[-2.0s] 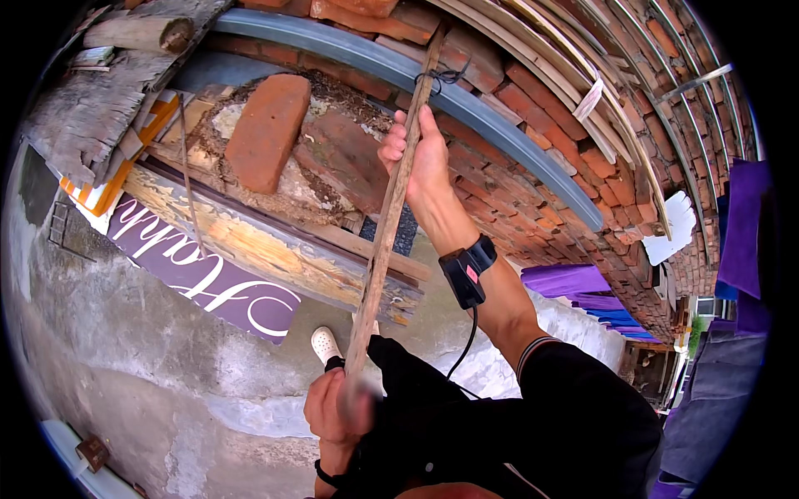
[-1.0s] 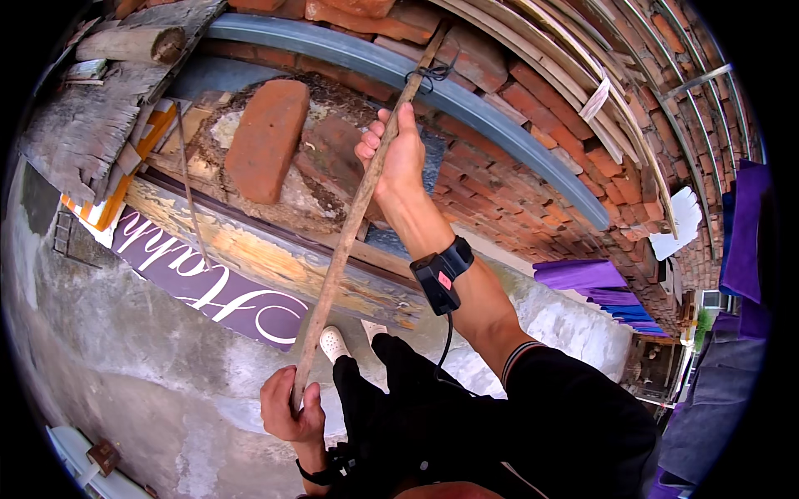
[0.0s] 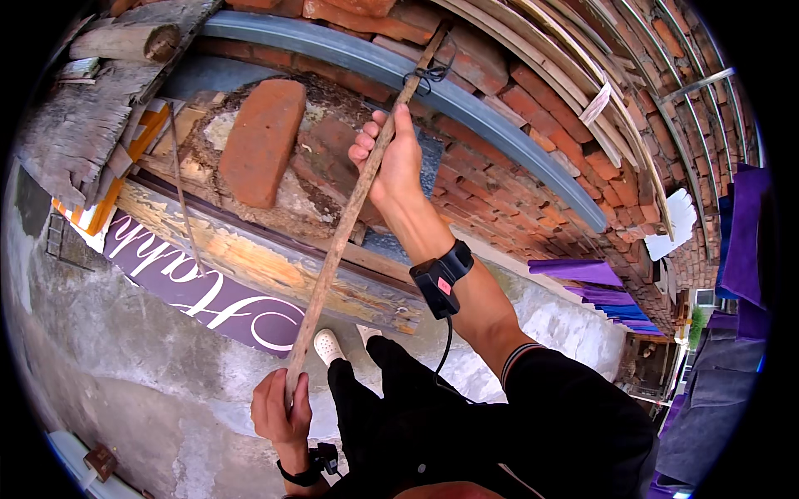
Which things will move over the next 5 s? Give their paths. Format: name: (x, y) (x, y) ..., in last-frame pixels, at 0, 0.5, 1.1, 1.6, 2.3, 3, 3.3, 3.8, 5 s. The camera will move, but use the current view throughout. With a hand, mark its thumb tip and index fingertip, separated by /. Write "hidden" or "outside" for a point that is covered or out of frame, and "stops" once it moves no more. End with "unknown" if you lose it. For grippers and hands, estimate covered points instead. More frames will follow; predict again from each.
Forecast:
left hand: (288, 372)/(267, 368) (305, 384)/(283, 380) (293, 377)/(271, 374) (296, 378)/(274, 376) (293, 377)/(273, 374) (286, 380)/(265, 375) (273, 385)/(258, 380) (269, 381)/(256, 376) (272, 379)/(254, 374)
right hand: (393, 99)/(366, 111) (399, 97)/(375, 110) (398, 95)/(371, 107) (401, 109)/(370, 119) (474, 70)/(474, 51) (472, 70)/(475, 55) (466, 73)/(474, 53) (470, 64)/(473, 55) (433, 58)/(433, 19)

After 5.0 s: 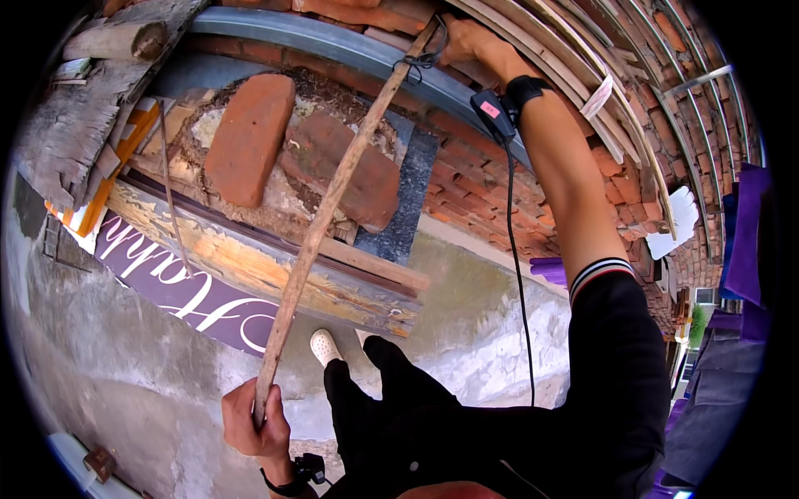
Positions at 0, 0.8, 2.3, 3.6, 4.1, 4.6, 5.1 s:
grey-stained broken brick: (467, 65) (492, 65) (454, 60) (471, 93) (471, 77) (474, 76) (480, 93)
left hand: (260, 383)/(242, 378) (252, 388)/(236, 383) (241, 382)/(228, 376) (238, 384)/(222, 377) (240, 383)/(224, 377) (241, 384)/(228, 377) (247, 401)/(230, 390)
right hand: (430, 52)/(430, 12) (463, 33)/(466, 8) (456, 82)/(459, 46) (493, 80)/(472, 84) (490, 59)/(470, 62) (493, 68)/(486, 68) (511, 97)/(501, 92)

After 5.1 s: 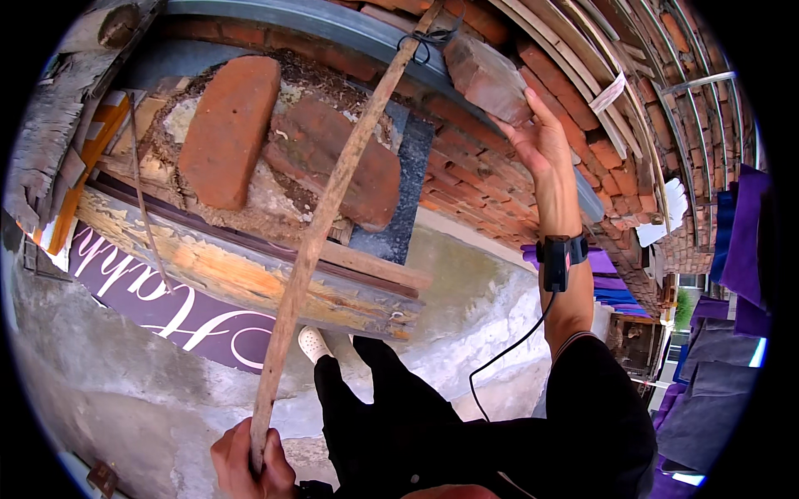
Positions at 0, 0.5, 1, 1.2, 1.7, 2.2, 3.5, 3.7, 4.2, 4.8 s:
long wooden stick: (327, 208) (329, 206) (322, 203) (318, 202) (326, 195) (332, 198) (340, 220) (340, 212) (341, 209) (354, 229)
grey-stained broken brick: (487, 80) (488, 84) (491, 77) (491, 93) (518, 111) (624, 58) (623, 51) stops
left hand: (251, 431)/(232, 422) (253, 427)/(233, 420) (251, 415)/(231, 410) (250, 414)/(230, 409) (249, 413)/(232, 409) (253, 403)/(241, 399) (268, 411)/(243, 408) (266, 429)/(243, 424) (270, 435)/(244, 429) (299, 420)/(274, 420)
right hand: (518, 85)/(504, 78) (522, 94)/(506, 84) (515, 87)/(502, 80) (523, 98)/(506, 85) (557, 123)/(535, 108) (643, 67)/(629, 63) (485, 56)/(481, 40) (463, 27)/(457, 9) (450, 4)/outside (467, 34)/(457, 21)

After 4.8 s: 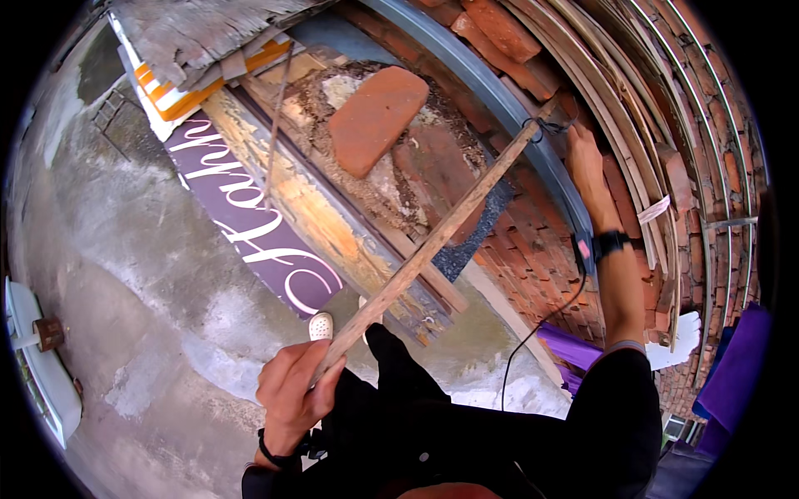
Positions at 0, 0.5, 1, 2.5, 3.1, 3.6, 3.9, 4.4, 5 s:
long wooden stick: (447, 230) (448, 231) (445, 215) (436, 207) (434, 211) (437, 214) (435, 214) (439, 220) (456, 237)
grey-stained broken brick: (675, 181) (675, 181) (657, 163) (558, 142) (562, 139) (561, 144) (563, 136) (568, 146) (568, 146)
left hand: (327, 353)/(313, 340) (327, 346)/(317, 335) (312, 338)/(304, 328) (296, 326)/(291, 316) (306, 323)/(298, 313) (311, 325)/(306, 316) (312, 329)/(306, 320) (325, 332)/(314, 322) (353, 347)/(345, 339)
right hand: (563, 130)/(559, 117) (525, 195)/(530, 182) (639, 158)/(665, 148) (538, 144)/(561, 128) (531, 135)/(555, 120) (552, 156)/(562, 143) (542, 135)/(555, 131) (514, 167)/(524, 154) (474, 212)/(479, 199)

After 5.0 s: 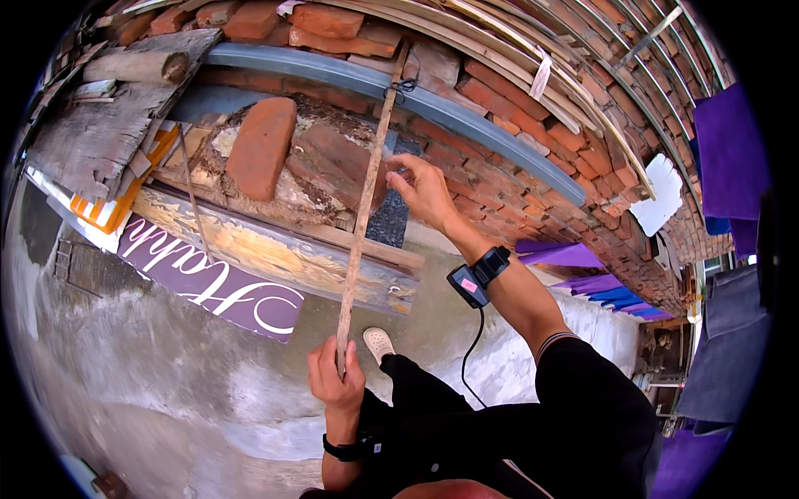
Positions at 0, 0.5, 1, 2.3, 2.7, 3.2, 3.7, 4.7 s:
long wooden stick: (367, 197) (382, 206) (388, 206) (409, 212) (404, 213) (404, 218) (386, 228) (369, 219)
left hand: (335, 340)/(322, 334) (359, 342)/(347, 339) (365, 345)/(354, 344) (399, 349)/(386, 340) (394, 353)/(380, 343) (392, 356)/(374, 333) (384, 353)/(361, 327) (363, 358)/(337, 336)
right hand: (378, 171)/(377, 158) (379, 167)/(375, 161) (382, 169)/(376, 166) (397, 172)/(378, 174) (409, 187)/(390, 186) (477, 263)/(467, 255) (501, 319)/(496, 314) (501, 331)/(496, 330)

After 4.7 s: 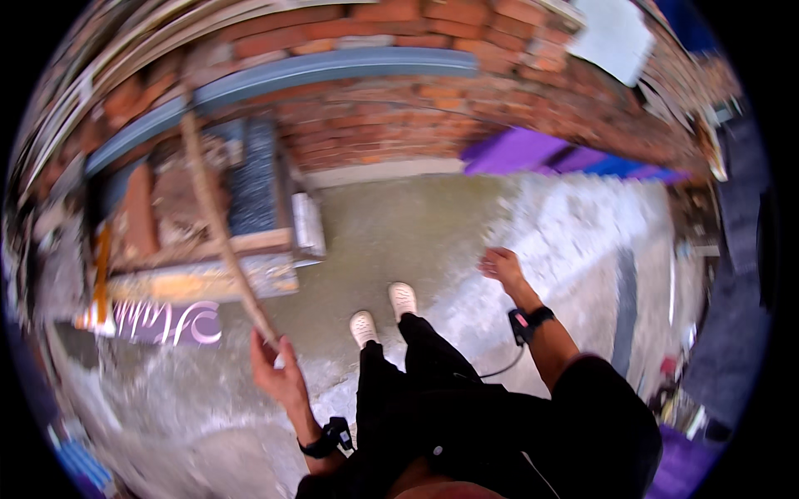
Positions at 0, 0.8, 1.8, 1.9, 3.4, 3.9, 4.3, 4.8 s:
long wooden stick: (212, 220) (226, 202) (205, 237) (205, 237) hidden hidden hidden hidden
left hand: (271, 337)/(244, 324) (290, 323)/(264, 309) (308, 358)/(297, 339) (319, 364)/(313, 344) (428, 474)/(437, 469) (444, 469)/(447, 463) (456, 444)/(457, 440) (465, 468)/(465, 465)
right hand: (474, 245)/(471, 245) (484, 259)/(482, 258) (464, 342)/(462, 340) (452, 367)/(450, 366) (280, 454)/(279, 450) (314, 476)/(314, 473) (320, 478)/(320, 475) (312, 473)/(314, 471)

